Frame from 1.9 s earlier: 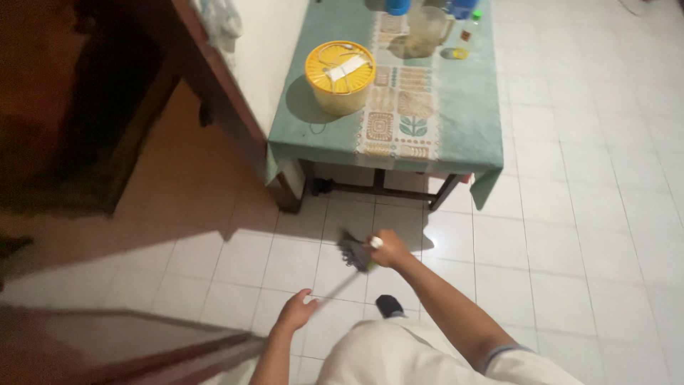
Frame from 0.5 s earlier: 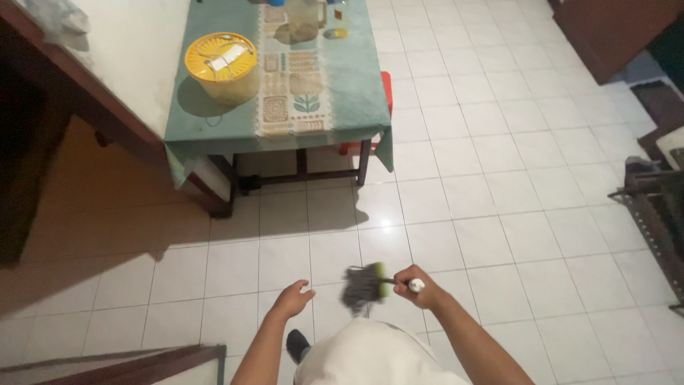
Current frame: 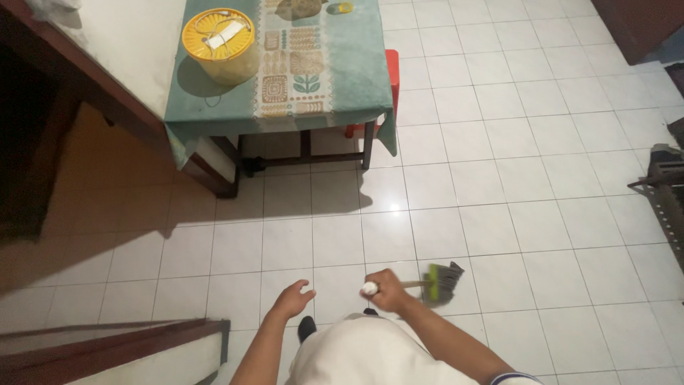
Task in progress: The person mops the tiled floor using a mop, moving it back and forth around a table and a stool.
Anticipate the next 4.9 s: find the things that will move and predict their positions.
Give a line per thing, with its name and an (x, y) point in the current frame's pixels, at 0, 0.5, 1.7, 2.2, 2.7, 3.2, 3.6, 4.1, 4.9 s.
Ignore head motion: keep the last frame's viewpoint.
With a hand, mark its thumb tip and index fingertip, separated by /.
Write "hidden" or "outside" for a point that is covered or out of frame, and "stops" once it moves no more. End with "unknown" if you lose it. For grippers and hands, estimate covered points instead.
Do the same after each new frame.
gray string mop with green head and long handle: (430, 282) (302, 291) (304, 288) (370, 287) (327, 294) (373, 288) (374, 286) (290, 288) (291, 280)
left hand: (314, 292)/(306, 282) (284, 285)/(280, 273) (269, 281)/(265, 272) (284, 283)/(279, 273) (302, 290)/(296, 279) (293, 295)/(288, 285) (306, 285)/(302, 273) (274, 281)/(271, 270) (239, 285)/(238, 274)
right hand: (361, 291)/(373, 292) (349, 288)/(357, 291) (380, 261)/(384, 266) (413, 251)/(402, 249) (327, 296)/(337, 297) (511, 252)/(507, 263) (314, 307)/(324, 301) (342, 261)/(344, 268) (249, 303)/(262, 304)

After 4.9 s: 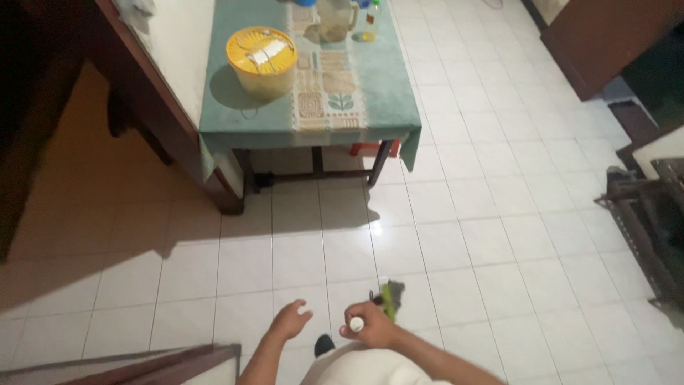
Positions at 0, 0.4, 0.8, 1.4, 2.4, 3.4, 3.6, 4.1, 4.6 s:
gray string mop with green head and long handle: (387, 299) (342, 325) (409, 336) (584, 335) (354, 349) (388, 356) (440, 333) (570, 288) (517, 265)
left hand: (311, 313)/(303, 303) (318, 334)/(310, 324) (372, 331)/(361, 318) (424, 327)/(409, 314) (306, 369)/(294, 353) (352, 367)/(337, 350) (366, 355)/(349, 339) (469, 303)/(452, 288) (452, 261)/(438, 249)
right hand: (346, 328)/(360, 328) (408, 290)/(418, 300) (481, 330)/(490, 334) (514, 309)/(523, 314) (394, 353)/(407, 357) (452, 329)/(460, 336) (517, 293)/(522, 300) (508, 296)/(517, 297) (569, 261)/(570, 265)

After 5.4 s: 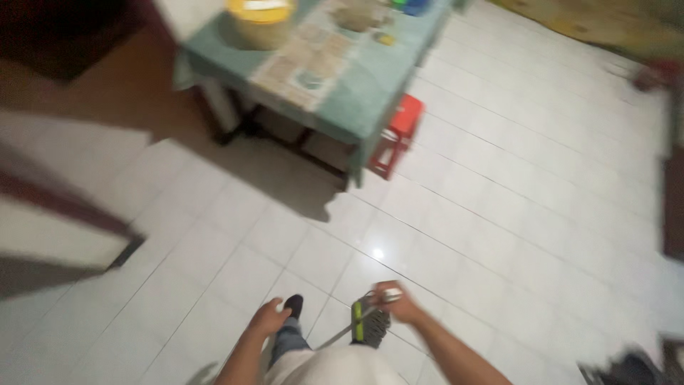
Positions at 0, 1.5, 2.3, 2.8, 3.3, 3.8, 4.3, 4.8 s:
gray string mop with green head and long handle: (367, 319) outside outside outside outside outside outside outside
left hand: (287, 311)/(278, 300) outside outside outside outside outside outside outside
right hand: (377, 304)/(380, 301) outside outside outside outside outside outside outside

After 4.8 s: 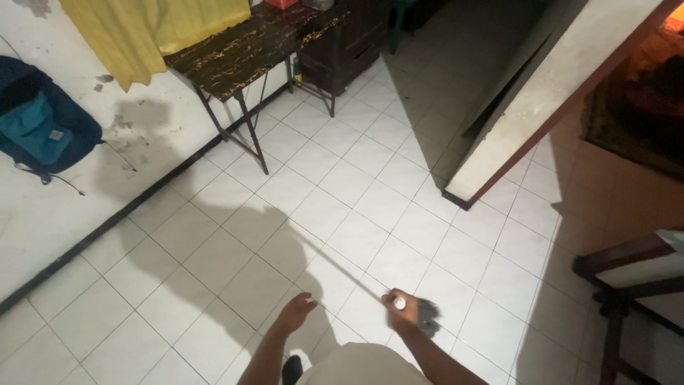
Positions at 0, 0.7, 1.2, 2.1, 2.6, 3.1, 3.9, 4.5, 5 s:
gray string mop with green head and long handle: (422, 314) (318, 297) (351, 298) (295, 320) (392, 294) (367, 292) (503, 332) (383, 276) (413, 316)
left hand: (314, 302)/(308, 294) (292, 298)/(286, 290) (284, 329)/(277, 320) (223, 347)/(210, 333) (261, 317)/(252, 300) (342, 313)/(334, 295) (385, 300)/(376, 282) (344, 274)/(340, 256) (327, 252)/(326, 237)
right hand: (383, 299)/(383, 304) (360, 304)/(365, 311) (356, 282)/(357, 285) (299, 300)/(307, 307) (362, 279)/(367, 282) (424, 297)/(422, 305) (466, 303)/(465, 306) (439, 306)/(438, 309) (462, 293)/(456, 298)

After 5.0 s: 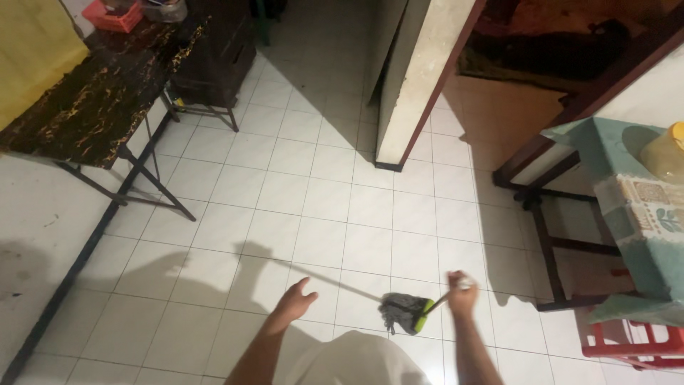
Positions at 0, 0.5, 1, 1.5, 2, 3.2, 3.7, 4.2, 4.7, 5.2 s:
gray string mop with green head and long handle: (421, 312) (346, 299) (389, 308) (465, 326) (342, 306) outside (276, 379) outside outside outside
left hand: (316, 294)/(306, 278) (324, 300)/(316, 284) (348, 306)/(337, 291) (372, 304)/(357, 279) (367, 312)/(349, 289) outside outside outside outside outside
right hand: (454, 272)/(450, 277) (410, 295)/(415, 307) (449, 305)/(451, 308) (442, 291)/(443, 296) (439, 302)/(443, 307) (285, 380)/(290, 369) (265, 336)/(273, 334) outside outside (331, 354)/(335, 358)

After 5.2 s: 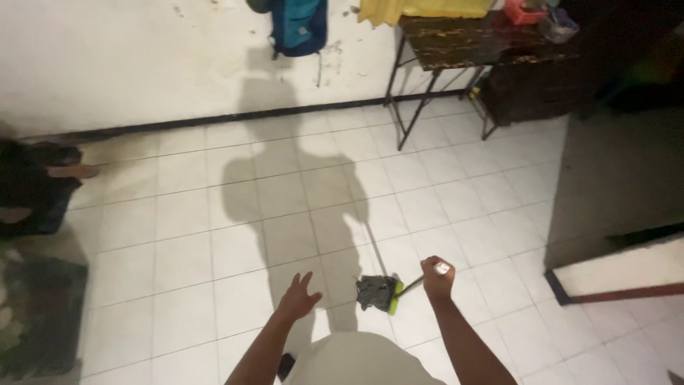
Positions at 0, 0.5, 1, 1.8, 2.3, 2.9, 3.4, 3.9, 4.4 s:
gray string mop with green head and long handle: (394, 295) (415, 269) (475, 359) outside outside outside outside outside outside
left hand: (321, 293)/(310, 270) (405, 276)/(404, 253) (441, 308)/(454, 294) outside outside outside outside outside outside
right hand: (424, 261)/(424, 266) (467, 296)/(464, 303) (472, 376)/outside outside outside outside outside outside outside

